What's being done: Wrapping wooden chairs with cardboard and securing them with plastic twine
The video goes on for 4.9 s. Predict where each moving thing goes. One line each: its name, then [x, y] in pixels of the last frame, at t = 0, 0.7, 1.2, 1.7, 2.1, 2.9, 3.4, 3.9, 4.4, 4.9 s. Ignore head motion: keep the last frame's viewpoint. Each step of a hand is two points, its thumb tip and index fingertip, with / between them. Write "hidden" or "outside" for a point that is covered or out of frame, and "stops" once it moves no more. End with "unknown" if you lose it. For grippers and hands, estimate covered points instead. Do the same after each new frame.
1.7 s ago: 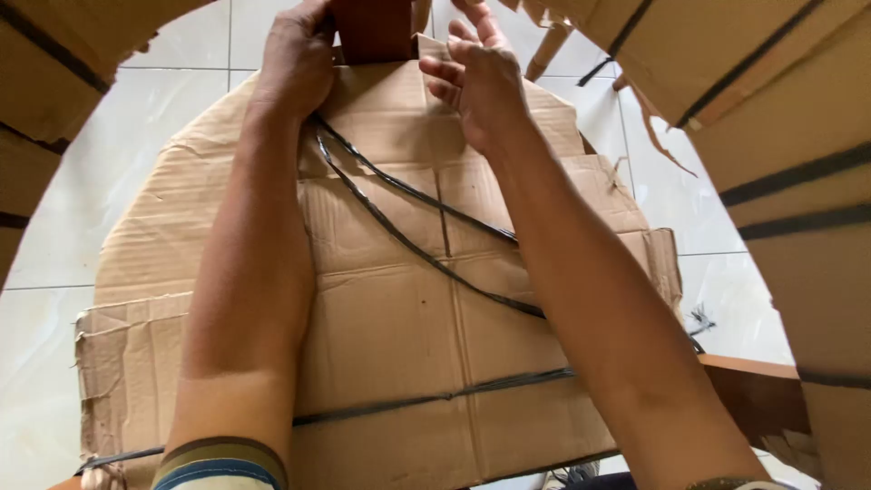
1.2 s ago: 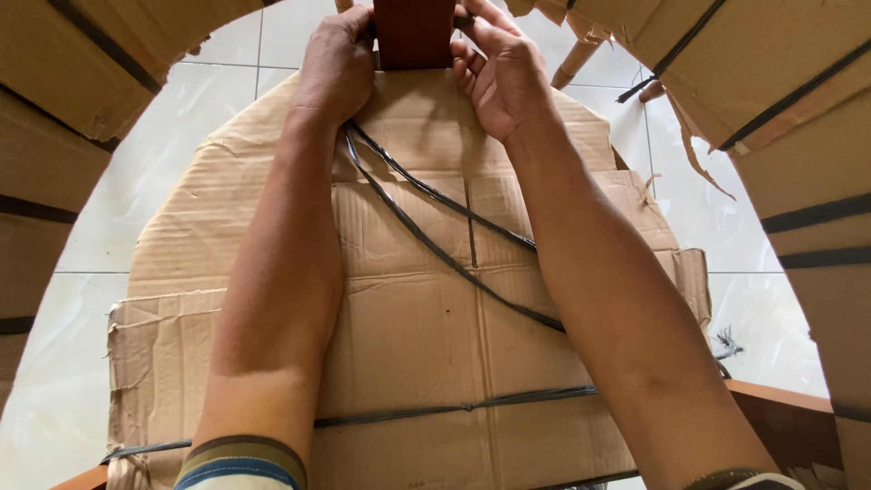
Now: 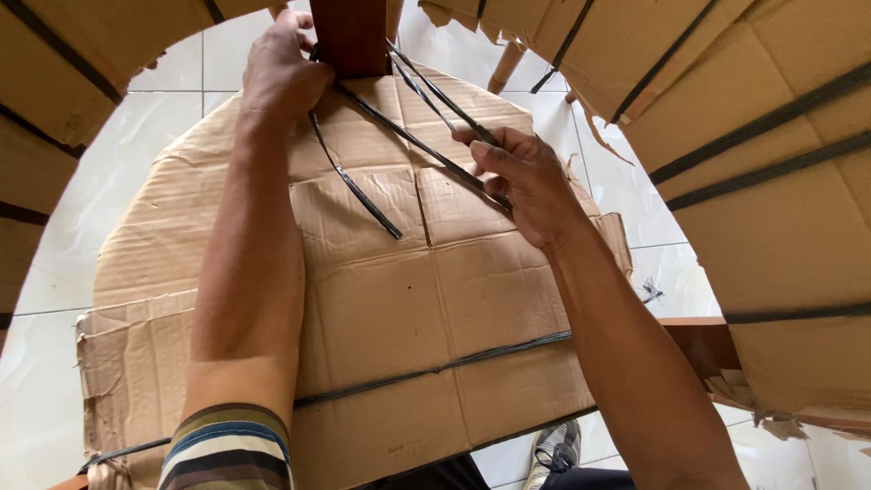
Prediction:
long black plastic twine: [435, 136] [451, 146] [467, 146] [433, 176] [424, 201] [410, 267] [399, 329] [352, 353] [332, 361] [246, 439]
left hand: [327, 71]/[315, 24] [314, 78]/[305, 32] [287, 45]/[294, 47] [312, 60]/[318, 59] [308, 52]/[298, 52] [382, 418]/[371, 375] [350, 420]/[338, 409] [361, 470]/[350, 459] outside outside
right hand: [476, 150]/[472, 146] [488, 231]/[506, 244] [515, 244]/[520, 259] [490, 340]/[462, 327] [472, 410]/[452, 371] [477, 458]/[445, 428] outside/[443, 479] outside outside outside

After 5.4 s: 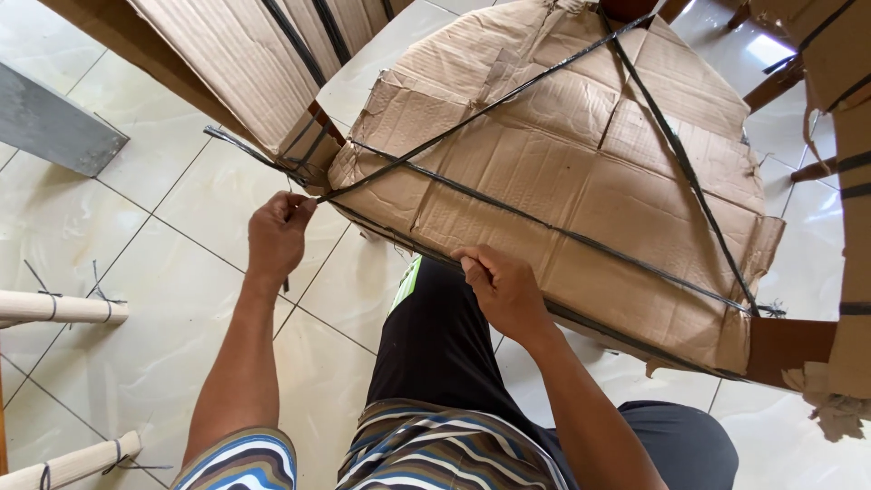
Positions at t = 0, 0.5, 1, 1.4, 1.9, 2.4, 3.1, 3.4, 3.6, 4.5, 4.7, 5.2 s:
long black plastic twine: [483, 112] [487, 112] [495, 124] [583, 179] [624, 180] [633, 188] [628, 186] [637, 217] [637, 217] [575, 221] [604, 228] [631, 433]
left hand: [313, 205]/[313, 207] [300, 192]/[298, 193] [300, 238]/[308, 236] [412, 357]/[420, 369] [479, 288]/[477, 286] [586, 257]/[580, 277] [573, 261]/[576, 273] [583, 271]/[588, 239] [576, 272]/[584, 257] [575, 264]/[569, 260] [581, 273]/[579, 256] [561, 397]/[553, 379]
right hand: [469, 262]/[454, 256] [477, 254]/[464, 247] [482, 259]/[470, 249] [517, 256]/[500, 235] [561, 251]/[550, 242] [568, 287]/[552, 273] [647, 294]/[675, 267] [672, 352]/[656, 346] [720, 428]/[697, 443] [746, 410]/[739, 392] [803, 449]/[803, 422] outside

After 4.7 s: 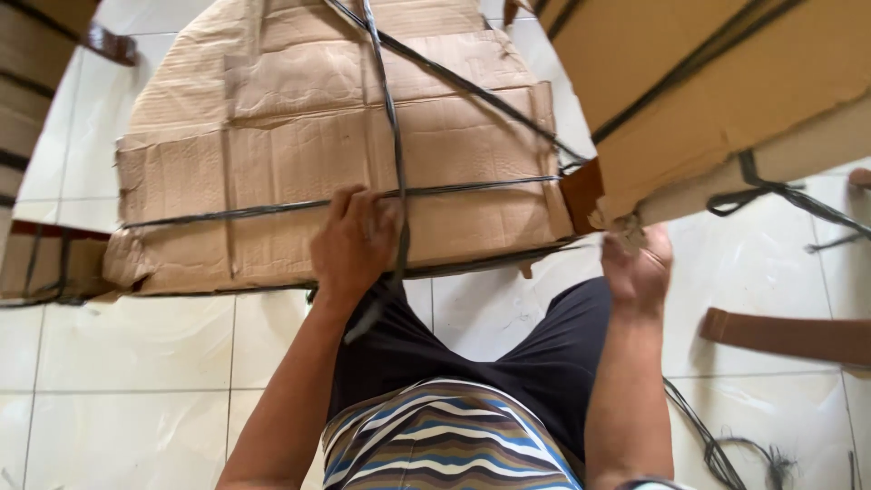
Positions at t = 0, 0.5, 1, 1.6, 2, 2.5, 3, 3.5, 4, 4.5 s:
long black plastic twine: [399, 150] [523, 313] [468, 192] [382, 96] [362, 35] [348, 37] outside outside outside outside
left hand: [392, 212]/[379, 199] [462, 322]/[449, 310] [422, 192]/[419, 194] outside/[309, 9] [313, 7]/[330, 24] outside outside outside [343, 4]/outside outside
right hand: [664, 216]/[650, 196] [724, 285]/[732, 270] [558, 271]/[611, 229] [431, 255]/[406, 245] [349, 44]/[358, 39] [407, 187]/[416, 183] outside outside/[354, 10] outside outside

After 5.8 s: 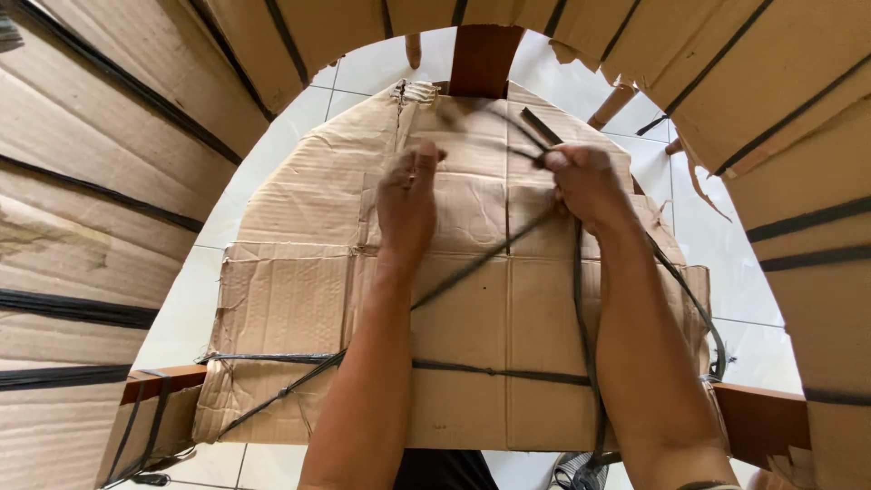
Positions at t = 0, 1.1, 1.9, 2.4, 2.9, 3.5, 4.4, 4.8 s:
long black plastic twine: [551, 204] [490, 140] [493, 130] [494, 115] [492, 133] [480, 184] [525, 311] [508, 345]
left hand: [435, 142]/[448, 152] [468, 176]/[463, 175] [419, 70]/[401, 44] [433, 74]/[438, 76] [432, 146]/[426, 148] [474, 244]/[473, 240] [495, 274]/[491, 260] [495, 346]/[510, 335]
right hand: [552, 158]/[543, 159] [530, 75]/[519, 68] [527, 87]/[511, 73] [523, 65]/[526, 52] [536, 60]/[547, 64] [480, 215]/[485, 172] outside [523, 474]/[565, 413]

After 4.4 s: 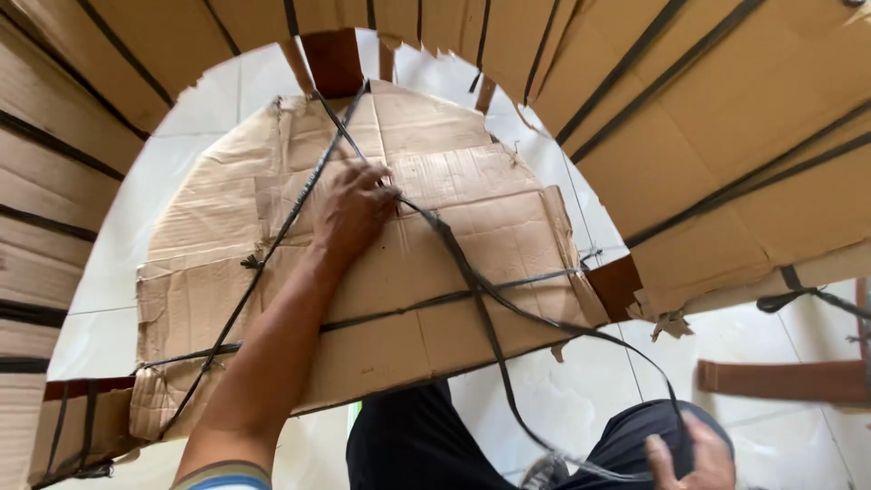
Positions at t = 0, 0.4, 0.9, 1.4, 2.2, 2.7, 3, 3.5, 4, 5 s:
long black plastic twine: [435, 225] [413, 249] [404, 271] [453, 289] [526, 319] [518, 322] [505, 319] [510, 324] [511, 323] [474, 276]
left hand: [399, 199]/[396, 189] [402, 252]/[412, 240] [429, 304]/[437, 288] [511, 378]/[510, 338] [579, 405]/[596, 381] [581, 402]/[597, 377] [581, 406]/[599, 380] [570, 401]/[586, 379] [557, 379]/[572, 346] [549, 311]/[548, 311]
right hand: [650, 446]/[685, 420] [432, 335]/[462, 283] [464, 374]/[446, 383] [554, 409]/[539, 401] [707, 468]/[693, 469] [689, 465]/[683, 481] [738, 455]/[737, 449] [725, 372]/[725, 371] [628, 341]/[619, 342] [621, 339]/[615, 339]

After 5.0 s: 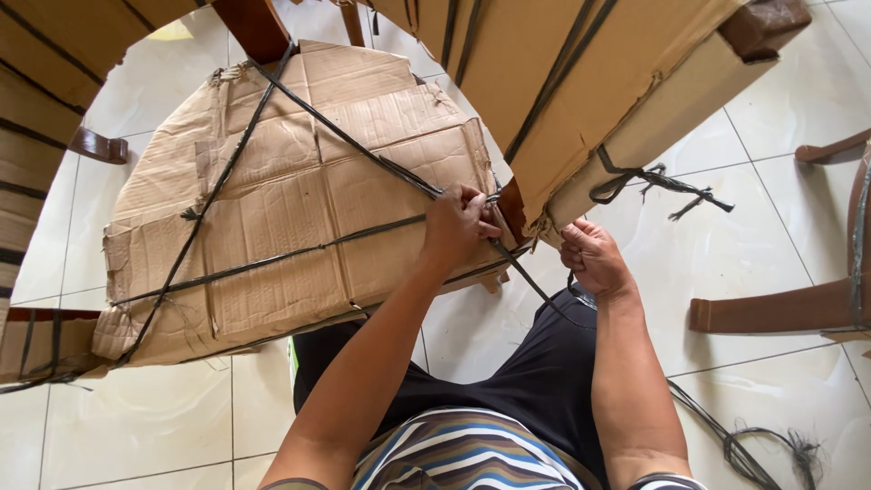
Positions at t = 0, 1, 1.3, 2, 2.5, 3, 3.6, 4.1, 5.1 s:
long black plastic twine: [415, 181] [315, 215] [326, 217] [311, 235] [297, 213] [314, 200] [331, 161] [315, 169] [294, 191]
left hand: [481, 198]/[483, 201] [60, 223]/[48, 228] [63, 250]/[28, 253] [52, 204]/[29, 200] [193, 193]/[188, 168] [227, 173]/[219, 167] [227, 169]/[230, 166] [225, 169]/[228, 164] [396, 186]/[398, 186]
right hand: [565, 225]/[560, 226] [379, 239]/[386, 194] [414, 251]/[414, 212] [421, 226]/[418, 215] [421, 224]/[414, 210] [421, 226]/[413, 211] [286, 267]/[272, 229] [239, 205]/[235, 187] [360, 253]/[359, 273]

